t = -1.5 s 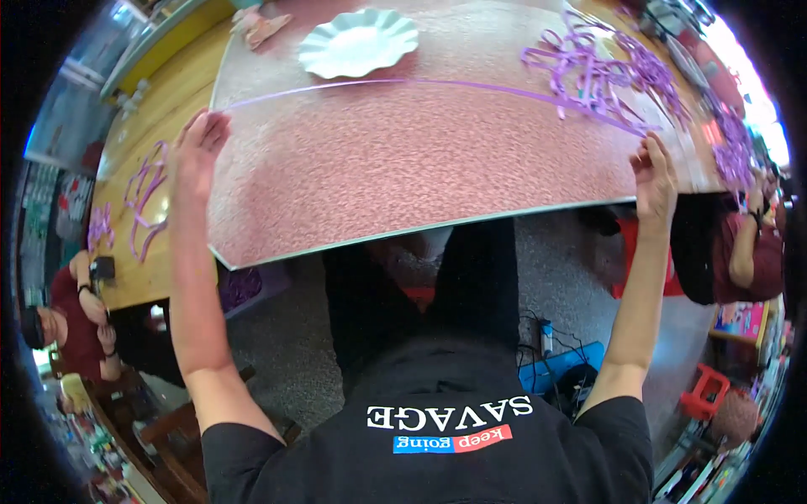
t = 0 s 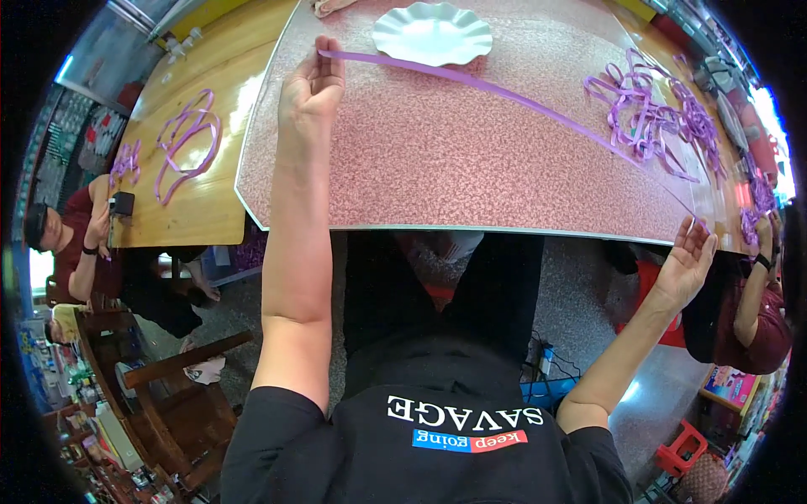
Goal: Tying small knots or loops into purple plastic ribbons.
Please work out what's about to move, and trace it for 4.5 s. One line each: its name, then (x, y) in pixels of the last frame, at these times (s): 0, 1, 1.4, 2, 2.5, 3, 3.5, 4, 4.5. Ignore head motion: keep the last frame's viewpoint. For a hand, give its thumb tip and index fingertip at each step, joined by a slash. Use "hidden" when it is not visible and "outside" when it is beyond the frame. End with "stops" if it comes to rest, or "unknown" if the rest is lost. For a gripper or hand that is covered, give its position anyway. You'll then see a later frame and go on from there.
purple ribbon: (530, 105) (522, 171) (531, 224) (527, 224) stops
left hand: (306, 51)/(313, 43) (488, 146)/(496, 140) (480, 142)/(494, 138) (490, 147)/(496, 145) (489, 154)/(494, 149) (492, 158)/(494, 146) (487, 159)/(491, 151) (487, 172)/(493, 160) (485, 179)/(489, 173)
right hand: (710, 242)/(709, 233) (527, 159)/(522, 137) (517, 151)/(509, 134) (514, 155)/(511, 135) (514, 156)/(515, 141) (509, 162)/(511, 147) (509, 167)/(507, 152) (515, 174)/(511, 159) (510, 184)/(504, 173)

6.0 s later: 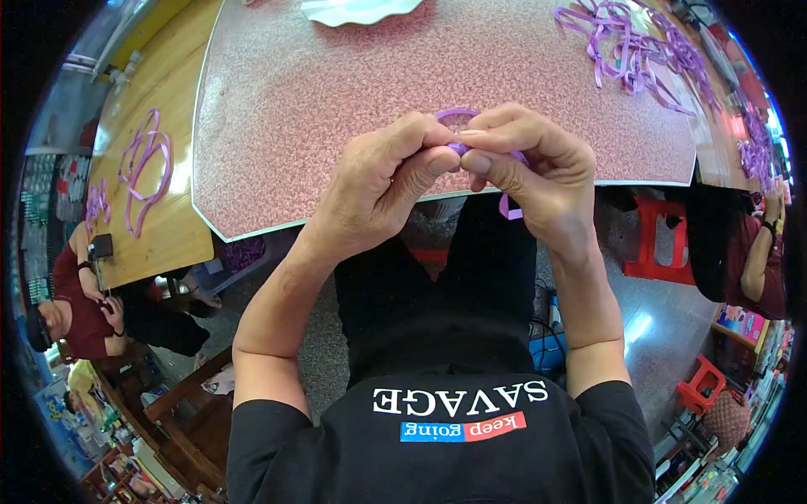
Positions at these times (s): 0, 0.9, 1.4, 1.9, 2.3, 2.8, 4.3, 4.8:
purple ribbon: (504, 205) (495, 193) (484, 192) (480, 196) (468, 207) (458, 200) (422, 140) (185, 128)
left hand: (458, 160)/(451, 150) (456, 152)/(449, 141) (451, 144)/(458, 147) (438, 132)/(459, 142) (441, 139)/(465, 146) (459, 140)/(462, 146) (355, 119)/(362, 100) (99, 147)/(83, 142)
right hand: (471, 161)/(468, 137) (470, 155)/(463, 134) (464, 152)/(460, 131) (469, 153)/(466, 133) (480, 153)/(473, 134) (477, 152)/(476, 132) (517, 100)/(510, 79) (612, 59)/(609, 52)

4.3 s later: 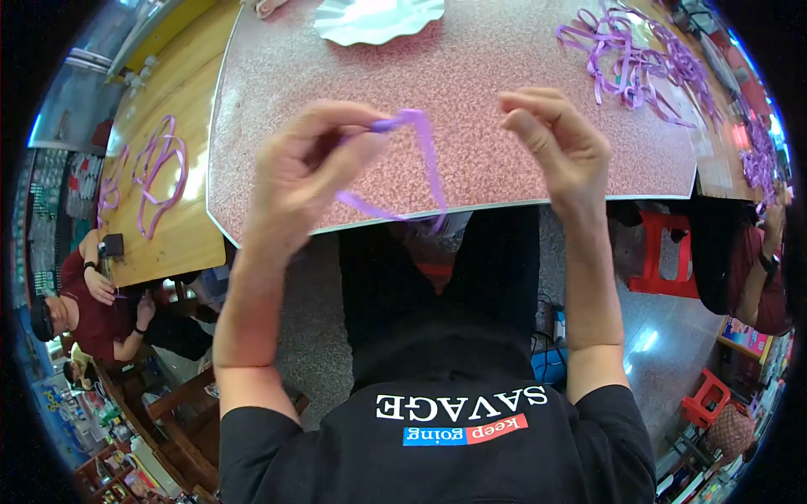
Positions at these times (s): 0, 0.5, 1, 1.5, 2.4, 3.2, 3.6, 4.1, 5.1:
purple ribbon: (426, 157) (197, 138) hidden hidden hidden hidden hidden hidden hidden
bunch of purple ribbon loops: (161, 170) (161, 170) (161, 170) (161, 170) (161, 170) (163, 156) (165, 156) (173, 169) (108, 169)
purple ribbon: hidden hidden (574, 87) (540, 125) (492, 81) (539, 111) (540, 120) (548, 117) (534, 106)
left hand: (360, 140)/(367, 122) (112, 151)/(97, 145) (355, 129)/(359, 95) (523, 103)/(522, 114) (373, 114)/(375, 113) (196, 176)/(169, 146) (165, 155)/(143, 138) (175, 183)/(171, 184) (192, 97)/(200, 90)
right hand: (512, 120)/(505, 100) (610, 74)/(607, 67) (574, 87)/(578, 81) (534, 102)/(526, 89) (584, 88)/(573, 81) (609, 109)/(603, 102) (612, 115)/(605, 106) (614, 113)/(608, 106) (604, 104)/(605, 105)

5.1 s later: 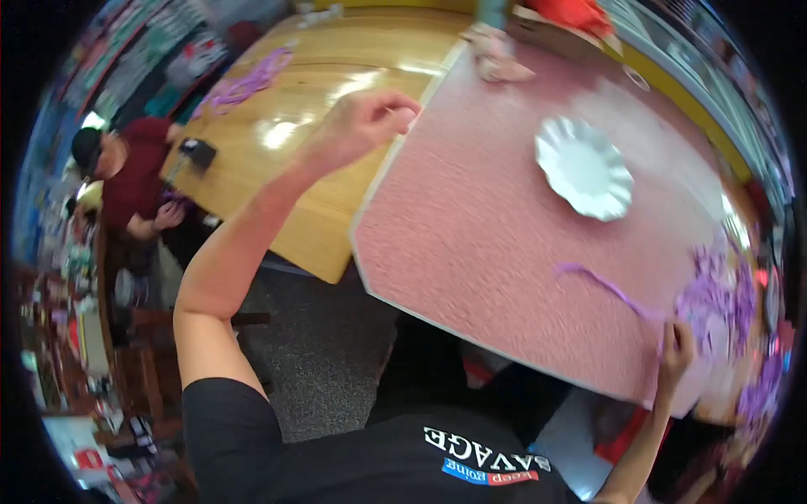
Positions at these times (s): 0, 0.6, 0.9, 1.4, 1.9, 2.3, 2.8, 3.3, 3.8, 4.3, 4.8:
purple ribbon: (624, 297) (665, 307) (652, 311) (666, 353) (663, 345) (668, 353) (669, 357) (669, 358) (671, 363) (655, 368) (651, 366)
left hand: (400, 119)/(405, 113) (629, 292)/(618, 295) (569, 263)/(560, 266) (609, 292)/(595, 291) (586, 171)/(572, 156) (626, 266)/(595, 281) (615, 284)/(597, 295) (612, 284)/(596, 297) (594, 299)/(591, 297) (595, 312)/(594, 305) (579, 309)/(588, 309)
right hand: (670, 323)/(670, 323) (689, 327)/(689, 319) (678, 332)/(681, 322) (608, 296)/(607, 282) (625, 262)/(622, 262) (623, 289)/(627, 282) (616, 305)/(622, 296) (616, 306)/(621, 296) (616, 312)/(611, 305) (603, 301)/(599, 288) (598, 297)/(591, 285)

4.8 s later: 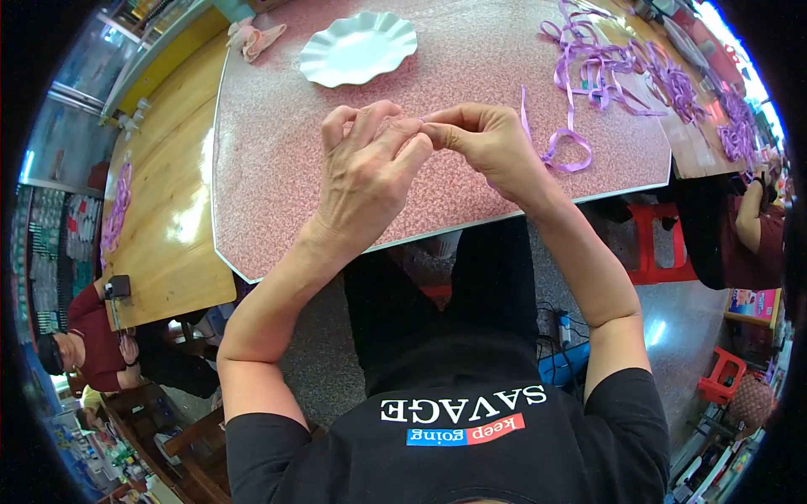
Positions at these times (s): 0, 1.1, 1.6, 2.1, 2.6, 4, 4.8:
purple ribbon: (559, 149) (544, 157) stops
left hand: (416, 151)/(421, 144) (411, 120)/(419, 125) (421, 128)/(421, 123) (424, 129)/(412, 116) (423, 128)/(425, 123) (426, 126)/(426, 114) (422, 123)/(432, 117)
right hand: (428, 127)/(423, 125) (435, 129)/(436, 120) (438, 132)/(442, 122) (435, 128)/(435, 125) (444, 115)/(436, 121) (451, 111)/(442, 127) (449, 119)/(442, 120)

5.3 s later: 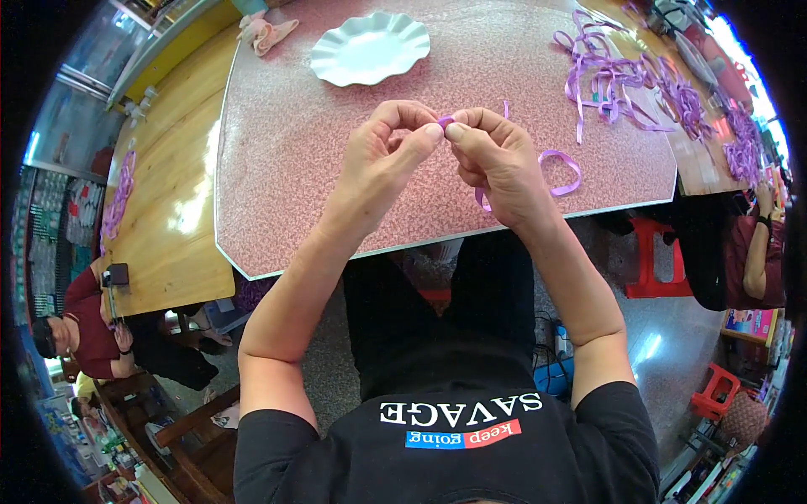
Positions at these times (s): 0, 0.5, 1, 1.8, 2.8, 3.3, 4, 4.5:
left hand: (432, 130)/(438, 126) (445, 133)/(446, 134) (440, 132)/(432, 119) (447, 145)/(441, 139) (440, 136)/(442, 130) (438, 136)/(442, 144) (435, 135)/(441, 143) (451, 149)/(449, 137)
right hand: (452, 128)/(447, 129) (461, 124)/(458, 129) (464, 120)/(452, 131) (459, 133)/(452, 133) (459, 134)/(453, 140) (463, 130)/(460, 146) (464, 141)/(458, 144) (469, 132)/(463, 141)

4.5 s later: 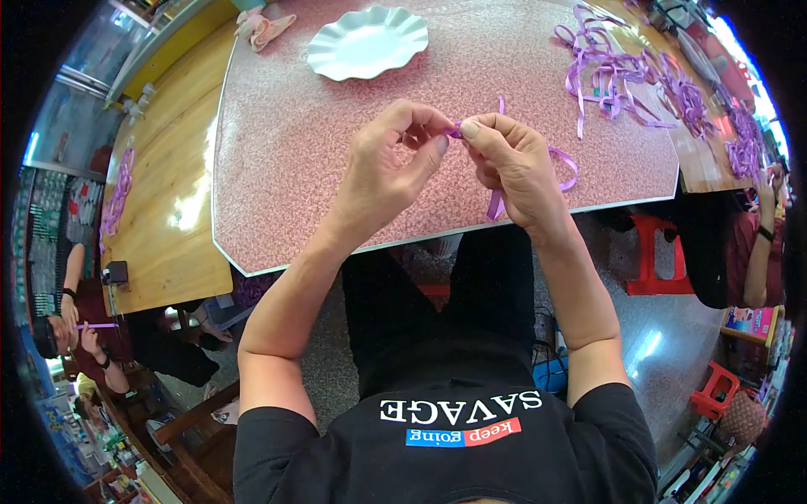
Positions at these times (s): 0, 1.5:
purple ribbon: (557, 166) (516, 191)
left hand: (448, 143)/(446, 131) (469, 149)/(472, 153)
right hand: (467, 125)/(460, 135) (486, 150)/(485, 145)

